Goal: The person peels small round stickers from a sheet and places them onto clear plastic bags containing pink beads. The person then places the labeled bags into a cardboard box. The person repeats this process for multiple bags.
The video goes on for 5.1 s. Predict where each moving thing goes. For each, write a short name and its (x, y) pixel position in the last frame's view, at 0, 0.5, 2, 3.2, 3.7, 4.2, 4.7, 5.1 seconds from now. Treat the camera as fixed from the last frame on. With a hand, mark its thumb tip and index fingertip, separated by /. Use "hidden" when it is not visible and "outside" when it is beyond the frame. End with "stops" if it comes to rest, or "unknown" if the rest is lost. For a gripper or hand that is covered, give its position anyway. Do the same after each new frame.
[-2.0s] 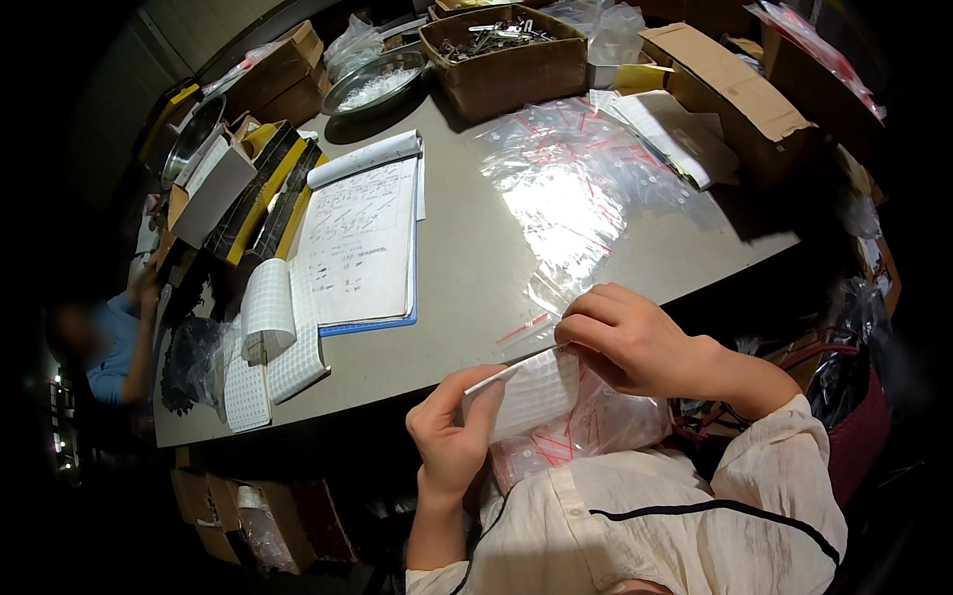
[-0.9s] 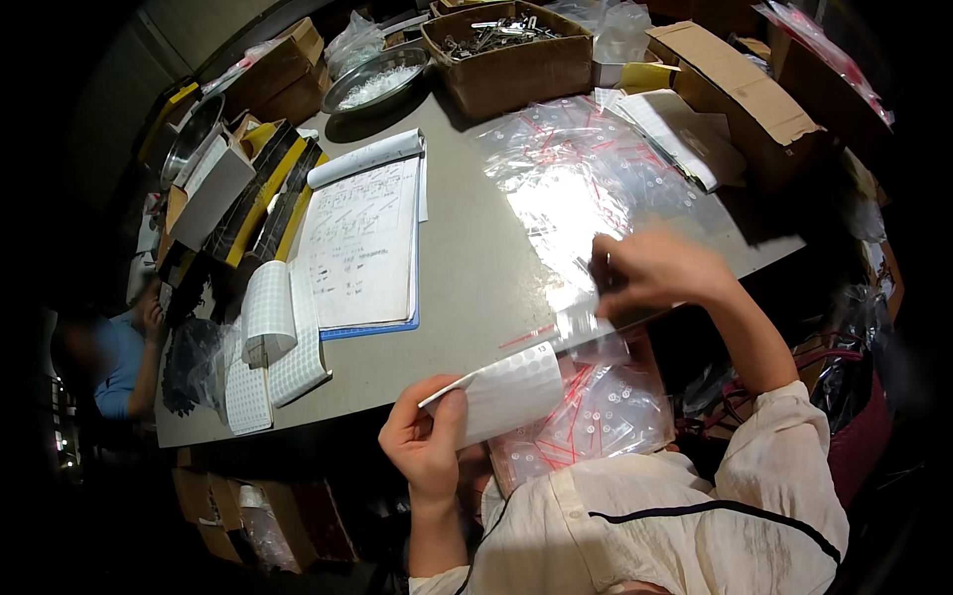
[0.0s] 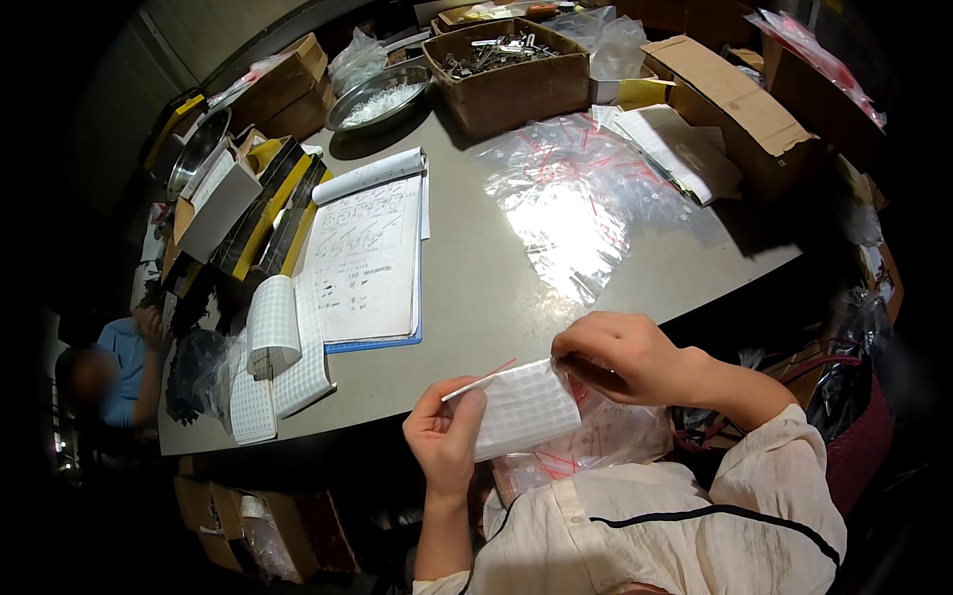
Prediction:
white sheet of round stickers: (521, 409) (478, 403) (535, 378) (552, 406) (477, 404) (474, 408) (477, 413) (506, 407)
small clear zip bag: hidden hidden hidden hidden (563, 309) (562, 300) (562, 327) (581, 357)
left hand: (477, 396)/(475, 382) (432, 398)/(430, 387) (521, 406)/(506, 385) (515, 382)/(509, 373) (426, 397)/(430, 386) (422, 406)/(425, 397) (423, 409)/(426, 399) (447, 394)/(457, 382)
right hand: (586, 377)/(560, 352) (620, 343)/(599, 318) (586, 362)/(573, 342) (595, 376)/(573, 361) (621, 362)/(613, 353) (590, 298)/(599, 287) (594, 335)/(597, 300) (603, 291)/(610, 274)

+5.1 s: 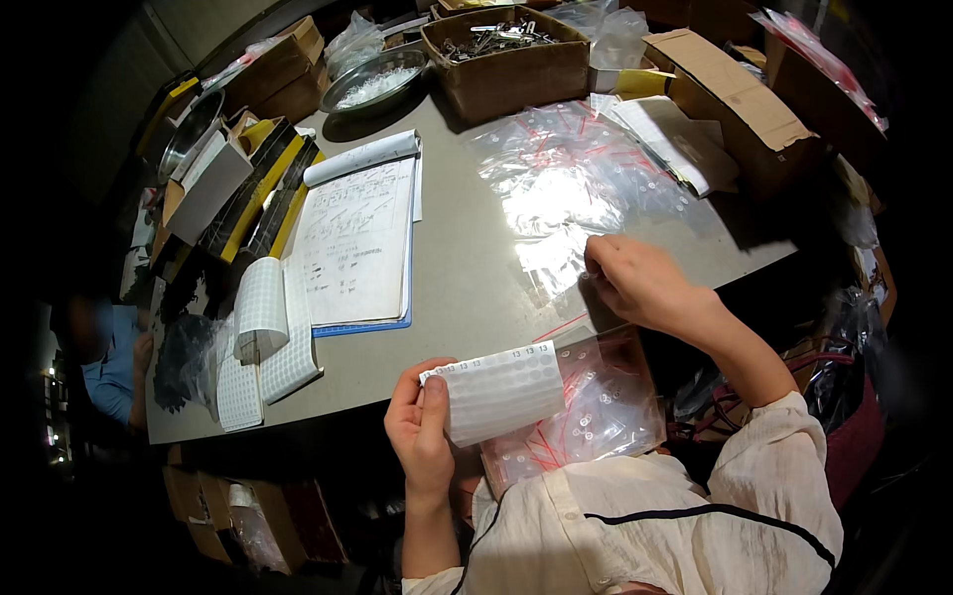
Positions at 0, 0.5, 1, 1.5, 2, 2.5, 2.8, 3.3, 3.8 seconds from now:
white sheet of round stickers: (497, 394) (519, 400) (528, 400) (496, 394) (475, 400) (500, 396) (475, 405) (499, 398) (540, 415)
small clear zip bag: hidden hidden hidden (545, 240) (540, 251) (539, 283) hidden hidden hidden
left hand: (436, 380)/(447, 367) (469, 387)/(475, 379) (477, 372)/(482, 368) (440, 365)/(448, 362) (409, 375)/(420, 367) (437, 373)/(451, 364) (406, 386)/(422, 378) (440, 380)/(457, 367) (505, 387)/(506, 378)
right hand: (598, 279)/(605, 261) (593, 372)/(569, 346) (576, 377)/(560, 357) (569, 273)/(573, 262) (562, 286)/(567, 262) (565, 277)/(557, 258) (583, 345)/(590, 292) (601, 364)/(588, 329) (562, 383)/(548, 367)

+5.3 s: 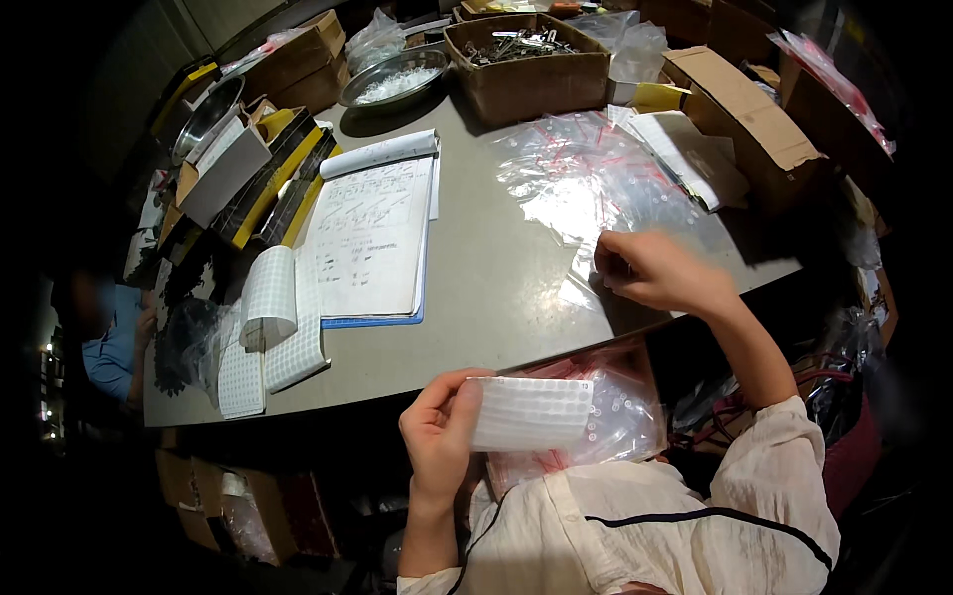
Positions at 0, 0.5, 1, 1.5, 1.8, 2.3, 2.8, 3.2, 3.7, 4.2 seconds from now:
white sheet of round stickers: (529, 412) (541, 414) (545, 418) (501, 412) (510, 413) (497, 426) (492, 426) (509, 424) (521, 419) (545, 437)
left hand: (473, 385)/(484, 373) (484, 386)/(488, 382) (507, 366)/(506, 372) (445, 377)/(448, 376) (449, 382)/(451, 381) (433, 393)/(437, 389) (428, 393)/(431, 390) (445, 386)/(449, 382) (465, 387)/(470, 383) (502, 382)/(508, 381)
right hand: (613, 278)/(612, 260) (582, 353)/(591, 314) (559, 378)/(543, 366) (604, 324)/(602, 313) (609, 321)/(604, 308) (597, 363)/(589, 352) (583, 318)/(593, 290) (585, 323)/(575, 306) (572, 367)/(576, 334) (540, 393)/(531, 382)

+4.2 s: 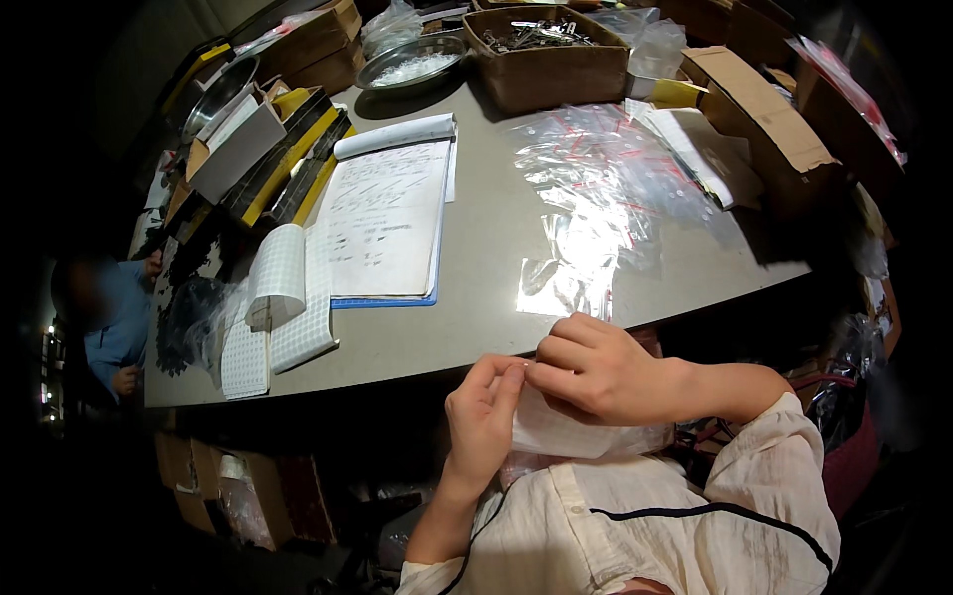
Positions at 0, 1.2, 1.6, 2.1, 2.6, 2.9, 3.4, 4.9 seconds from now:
white sheet of round stickers: (555, 425) (516, 387) (515, 381) (501, 373) (514, 377) (524, 374) (547, 368) (520, 376)
left hand: (513, 369)/(519, 368) (474, 379)/(467, 365) (471, 370)/(465, 359) (456, 363)/(450, 353) (460, 378)/(448, 367) (476, 380)/(463, 368) (529, 390)/(514, 372) (481, 367)/(477, 352)
right hand: (552, 382)/(544, 369) (577, 362)/(576, 341) (587, 343)/(583, 333) (604, 242)/(613, 219) (591, 354)/(574, 299) (587, 372)/(576, 342) (592, 362)/(587, 340) (598, 280)/(599, 270)

